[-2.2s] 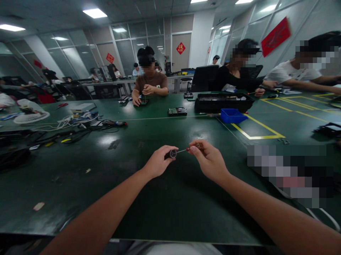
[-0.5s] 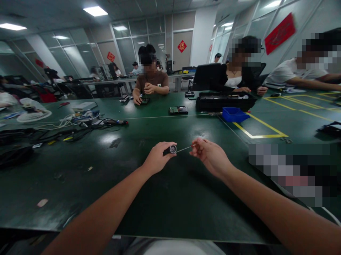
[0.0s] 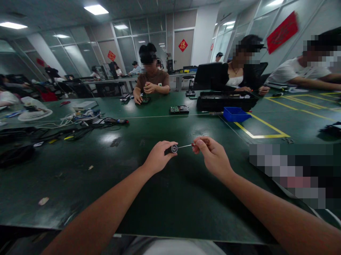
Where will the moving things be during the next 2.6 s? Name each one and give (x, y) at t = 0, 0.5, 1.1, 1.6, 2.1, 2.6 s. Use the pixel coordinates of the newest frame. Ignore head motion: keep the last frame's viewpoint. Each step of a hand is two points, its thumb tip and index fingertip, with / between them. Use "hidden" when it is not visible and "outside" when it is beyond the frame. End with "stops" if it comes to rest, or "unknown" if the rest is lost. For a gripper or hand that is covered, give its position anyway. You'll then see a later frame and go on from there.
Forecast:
small round connector insert: (175, 149) (176, 151) (176, 152) (176, 153) (176, 152) (181, 158)
right hand: (197, 140)/(193, 143) (193, 146)/(191, 146) (192, 147)/(189, 148) (192, 146)/(190, 147) (192, 147)/(190, 147) (194, 144)/(192, 145)

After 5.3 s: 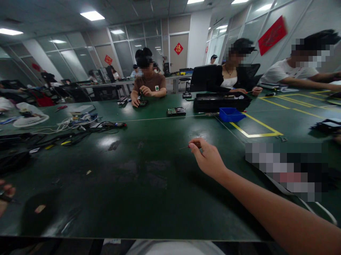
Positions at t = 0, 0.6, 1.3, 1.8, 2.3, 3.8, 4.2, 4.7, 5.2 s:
black cylindrical connector housing: hidden hidden (78, 156) (158, 151) (170, 152) stops
right hand: (190, 144)/(189, 145) (190, 145)/(188, 144) (190, 144)/(189, 145) (190, 145)/(188, 145) (193, 145)/(190, 145) (192, 147)/(186, 146) (196, 139)/(192, 141) (200, 137)/(196, 140) (193, 144)/(191, 144)

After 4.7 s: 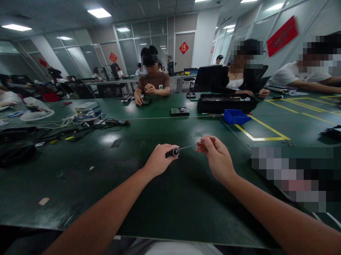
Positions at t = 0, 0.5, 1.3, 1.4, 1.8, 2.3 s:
small round connector insert: (176, 152) (176, 153) (177, 154) (178, 155) (177, 154) (185, 162)
right hand: (205, 138)/(200, 140) (198, 145)/(195, 144) (195, 148)/(192, 147) (194, 149)/(191, 148) (194, 148)/(192, 148) (196, 145)/(194, 146)

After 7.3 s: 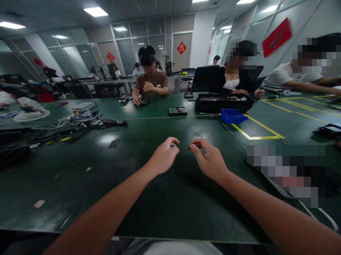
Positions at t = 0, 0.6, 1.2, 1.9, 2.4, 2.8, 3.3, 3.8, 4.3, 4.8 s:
black cylindrical connector housing: (173, 146) (171, 150) (171, 149) (172, 151) (172, 152) (172, 152) (172, 151) (172, 153) (172, 154) (168, 149)
small round connector insert: hidden (173, 150) (173, 149) (174, 151) (174, 151) (174, 151) (175, 150) (175, 152) (176, 153) (184, 160)
left hand: (176, 150)/(178, 143) (175, 154)/(178, 147) (176, 153)/(177, 144) (176, 156)/(178, 146) (176, 156)/(178, 147) (176, 156)/(178, 146) (176, 155)/(178, 146) (176, 156)/(178, 148) (176, 158)/(178, 149) (173, 152)/(173, 145)
right hand: (191, 146)/(190, 146) (193, 148)/(190, 144) (191, 147)/(191, 146) (194, 145)/(189, 145) (192, 145)/(188, 145) (193, 146)/(189, 144) (197, 139)/(194, 142) (197, 140)/(195, 142) (192, 145)/(191, 146) (194, 143)/(193, 144)

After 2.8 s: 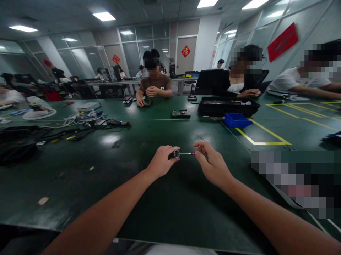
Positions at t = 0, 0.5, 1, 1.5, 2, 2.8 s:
black cylindrical connector housing: (174, 154) (174, 154) (174, 155) (174, 157) (171, 151) (182, 163)
small round connector insert: (177, 154) (178, 153) (177, 155) (178, 156) (186, 164) hidden
left hand: (178, 159)/(180, 149) (179, 158)/(181, 149) (178, 159)/(181, 150) (178, 161)/(181, 152) (175, 155)/(175, 148) (187, 167)/(188, 164)
right hand: (196, 150)/(192, 148) (201, 142)/(197, 145) (201, 144)/(198, 146) (196, 149)/(194, 150) (198, 146)/(197, 148) (199, 146)/(197, 146)

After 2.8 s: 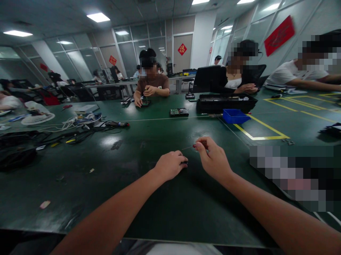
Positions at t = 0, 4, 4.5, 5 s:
black cylindrical connector housing: hidden hidden (71, 155) (166, 148)
right hand: (197, 143)/(195, 144) (195, 144)/(193, 144) (195, 144)/(192, 145) (190, 148)/(188, 149)

